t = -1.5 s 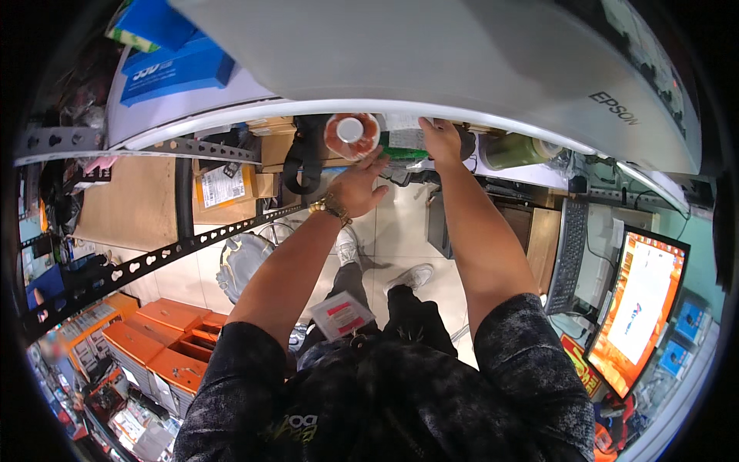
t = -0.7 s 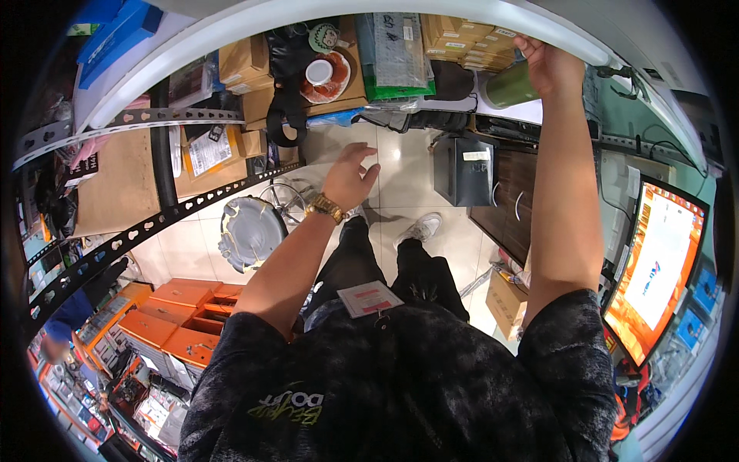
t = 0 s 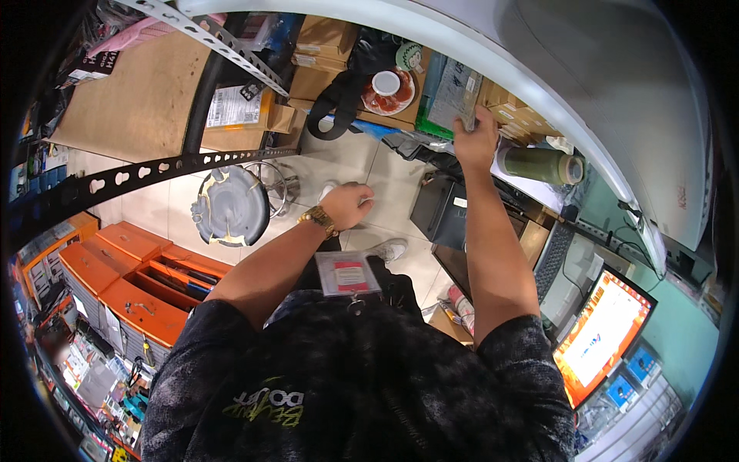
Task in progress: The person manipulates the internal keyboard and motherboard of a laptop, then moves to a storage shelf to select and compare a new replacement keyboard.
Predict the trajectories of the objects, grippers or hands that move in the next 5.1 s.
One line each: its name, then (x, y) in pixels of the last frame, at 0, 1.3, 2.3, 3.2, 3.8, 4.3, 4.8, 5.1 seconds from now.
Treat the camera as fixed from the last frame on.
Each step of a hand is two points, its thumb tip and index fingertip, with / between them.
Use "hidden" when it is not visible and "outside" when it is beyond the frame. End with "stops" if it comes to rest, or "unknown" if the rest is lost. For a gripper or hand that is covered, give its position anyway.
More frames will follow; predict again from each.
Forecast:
keyboard in gray wrapper with handwriting: (456, 95) (457, 73) (449, 83) (451, 101) (356, 93) (323, 73) (340, 87) (340, 87)
small clear zip bag: hidden hidden hidden hidden (439, 94) (440, 96) (445, 128) (450, 137)
black keyboard cover in flat clear sleeve: hidden hidden hidden hidden (448, 108) (443, 109) (445, 142) (454, 151)
left hand: (372, 203)/(372, 196) (404, 195)/(402, 190) (403, 186)/(402, 183) (452, 132)/(437, 116) (330, 60)/(319, 31) (297, 27)/(280, 26) (408, 117)/(392, 113) (433, 151)/(425, 150)
right hand: (462, 119)/(479, 108) (435, 108)/(467, 81) (493, 79)/(496, 67) (448, 151)/(469, 132) (444, 124)/(443, 128) (444, 131)/(448, 128) (455, 166)/(450, 151) (468, 174)/(461, 162)

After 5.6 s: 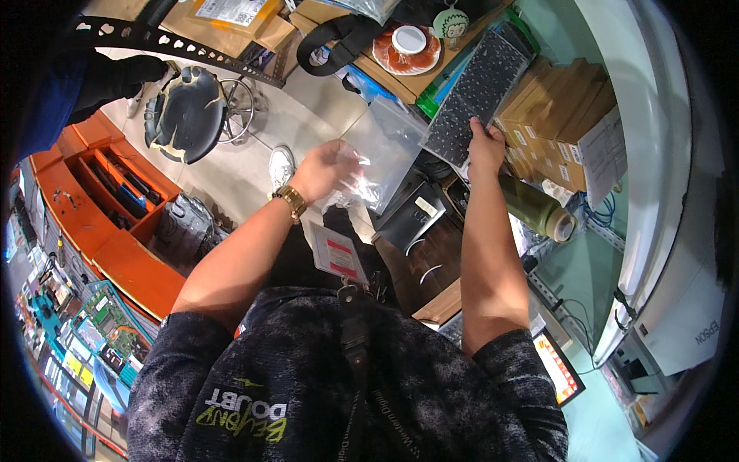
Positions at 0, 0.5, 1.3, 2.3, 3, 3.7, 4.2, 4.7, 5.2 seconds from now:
small clear zip bag: (383, 154) (389, 164) (406, 165) (429, 155) (441, 161) (457, 173) (446, 167) (406, 183) (353, 206)
black keyboard cover in flat clear sleeve: (476, 102) (475, 99) (414, 165) (420, 170) (433, 175) (439, 172) (432, 181) (403, 189) (353, 202)
bunch of green and blue keyboard cover packets: (468, 75) (468, 75) (441, 117) (432, 129) (426, 135) (425, 141) (421, 143) (399, 172) (360, 189)
left hand: (359, 163)/(360, 161) (359, 177)/(361, 172) (383, 179)/(377, 170) (407, 178)/(397, 153) (430, 180)/(421, 149) (385, 161)/(377, 150) (394, 185)/(388, 168) (405, 195)/(402, 176) (343, 216)/(326, 207)
right hand: (473, 117)/(479, 120) (475, 112)/(476, 109) (418, 192)/(415, 184) (419, 182)/(420, 175) (428, 182)/(428, 172) (456, 182)/(434, 176) (442, 179)/(437, 172) (392, 213)/(397, 191) (485, 127)/(479, 128)

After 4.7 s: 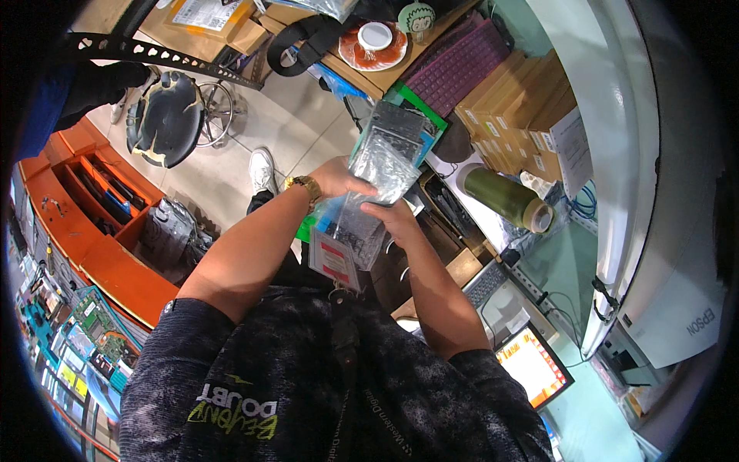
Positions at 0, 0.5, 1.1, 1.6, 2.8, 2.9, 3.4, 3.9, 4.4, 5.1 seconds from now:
small clear zip bag: (379, 179) (327, 203) (321, 202) (322, 198) (310, 181) (300, 183) (286, 181) (312, 177) (313, 176) (281, 167)
black keyboard cover in flat clear sleeve: (375, 185) (327, 200) (322, 195) (323, 193) (309, 179) (300, 179) (289, 179) (311, 174) (313, 171) (283, 172)
bunch of green and blue keyboard cover packets: (369, 167) (332, 186) (325, 181) (327, 177) (324, 151) (315, 152) (299, 154) (322, 150) (326, 148) (291, 150)
pink keyboard cover packet: (458, 67) (458, 67) (449, 70) (447, 76) (364, 163) (359, 158) (339, 157) (365, 152) (369, 150) (328, 136)
dark purple keyboard cover packet: hidden hidden hidden hidden (446, 71) (446, 71) (449, 70) (385, 152) hidden hidden
left hand: (376, 191)/(374, 173) (317, 214)/(301, 206) (311, 211)/(305, 200) (312, 207)/(307, 199) (306, 176)/(321, 171) (295, 176)/(310, 170) (278, 172)/(293, 164) (304, 160)/(321, 164) (308, 159)/(322, 162) (275, 158)/(288, 155)
right hand: (365, 209)/(370, 188) (457, 120)/(452, 122) (443, 101)/(446, 109) (436, 117)/(440, 119) (369, 214)/(366, 193) (395, 171)/(401, 151) (426, 105)/(432, 112) (346, 221)/(348, 214) (399, 171)/(404, 161) (443, 102)/(441, 112)

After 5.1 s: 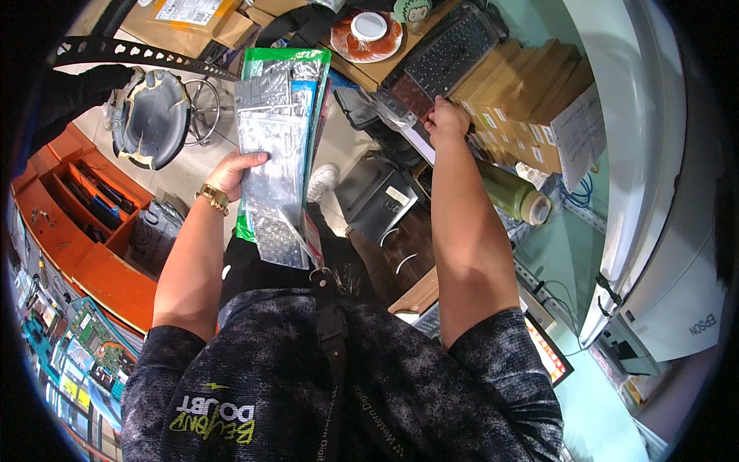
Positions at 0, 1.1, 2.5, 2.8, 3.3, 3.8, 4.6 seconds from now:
small clear zip bag: (271, 164) (267, 171) (263, 177) stops
black keyboard cover in flat clear sleeve: (274, 169) (267, 176) (263, 181) stops
black keyboard with silver back in loose clear bag: (451, 54) (420, 113) (435, 140) (459, 145) (456, 146) stops
right hand: (438, 93)/(436, 102) (400, 162)/(400, 148) (425, 195)/(399, 195) (440, 188)/(403, 216) (431, 193)/(396, 223) (442, 187)/(394, 225) (442, 175)/(395, 215)

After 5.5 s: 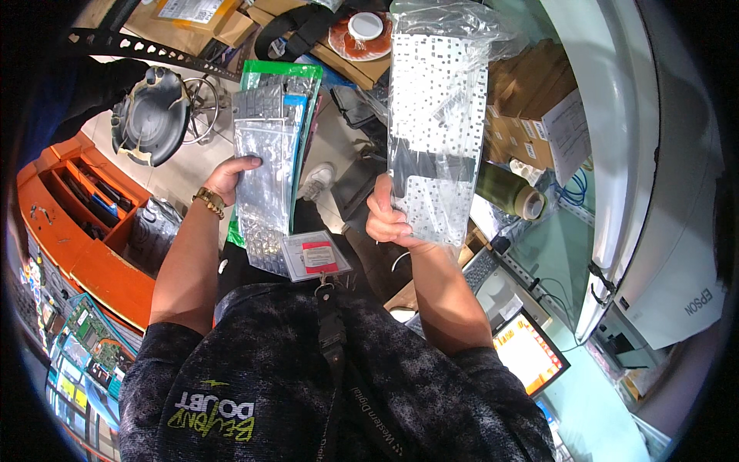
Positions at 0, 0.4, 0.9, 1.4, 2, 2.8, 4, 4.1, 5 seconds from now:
small clear zip bag: (263, 177) (261, 182) (253, 177) (258, 170) (250, 171) (247, 172) (235, 166) (229, 165) (170, 200)
black keyboard cover in flat clear sleeve: (263, 180) (261, 183) (260, 165) (266, 159) (259, 165) (254, 169) (234, 178) (229, 178) (173, 194)
bunch of green and blue keyboard cover packets: (274, 155) (274, 154) (279, 136) (290, 142) (275, 148) (266, 143) (242, 142) (236, 143) (177, 162)
pink keyboard cover packet: hidden (312, 137) (316, 142) (323, 130) (306, 131) (285, 127) (275, 117) (269, 116) (188, 136)
dark purple keyboard cover packet: hidden hidden (323, 159) (329, 142) (313, 143) (294, 138) hidden hidden hidden
black keyboard with silver back in loose clear bag: (436, 134) (417, 137) (379, 144) (368, 147) (365, 148) (331, 163) (299, 127) (298, 120) (275, 126)
left hand: (258, 162)/(275, 159) (253, 169)/(271, 163) (239, 162)/(282, 132) (245, 149)/(288, 118) (242, 128)/(281, 106) (230, 144)/(271, 127) (223, 151)/(252, 135) (216, 153)/(245, 135) (146, 167)/(187, 143)
right hand: (439, 163)/(388, 208) (424, 180)/(379, 230) (398, 175)/(345, 234) (452, 165)/(418, 126) (412, 151)/(415, 152) (348, 167)/(315, 187) (293, 173)/(293, 155) (291, 170)/(290, 152) (290, 165)/(293, 112)

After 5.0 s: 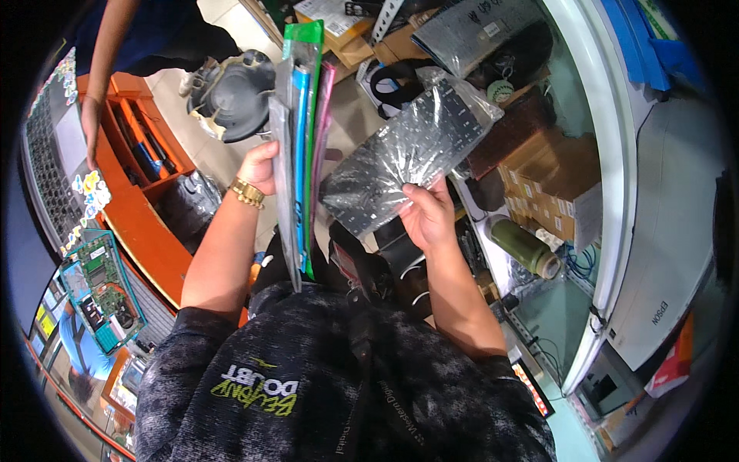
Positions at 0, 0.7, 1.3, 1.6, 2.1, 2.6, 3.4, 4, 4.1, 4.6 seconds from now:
small clear zip bag: (283, 179) (291, 173) (334, 158) (331, 158) (323, 155) (262, 179) (226, 246) (208, 248) (206, 246) (203, 244)
black keyboard cover in flat clear sleeve: (288, 176) (294, 167) (329, 164) (326, 163) (320, 165) (263, 185) (224, 248) (209, 249) (207, 247) (204, 246)
bunch of green and blue keyboard cover packets: (303, 150) (314, 144) (348, 135) (346, 135) (345, 132) (286, 161) (238, 229) (218, 236) stops
pink keyboard cover packet: (321, 133) (338, 127) (385, 133) (387, 132) (346, 143) (312, 155) hidden hidden hidden hidden
black keyboard with silver back in loose clear bag: (404, 157) (410, 149) (417, 145) (410, 144) (404, 148) (387, 141) (282, 165) (134, 140) (127, 136) (113, 117)
left hand: (274, 141)/(314, 138) (283, 140)/(326, 132) (330, 140)/(353, 134) (327, 139)/(350, 135) (320, 139)/(336, 137) (256, 156)/(281, 150) (226, 234)/(235, 231) (203, 237)/(215, 234) (201, 236)/(214, 234) (196, 233)/(208, 233)
right hand: (409, 191)/(420, 152) (411, 189)/(422, 151) (403, 188)/(412, 152) (395, 191)/(402, 153) (391, 190)/(398, 153) (389, 185)/(401, 142) (305, 249)/(304, 157) (145, 187)/(148, 114) (135, 181)/(138, 111) (118, 168)/(124, 94)

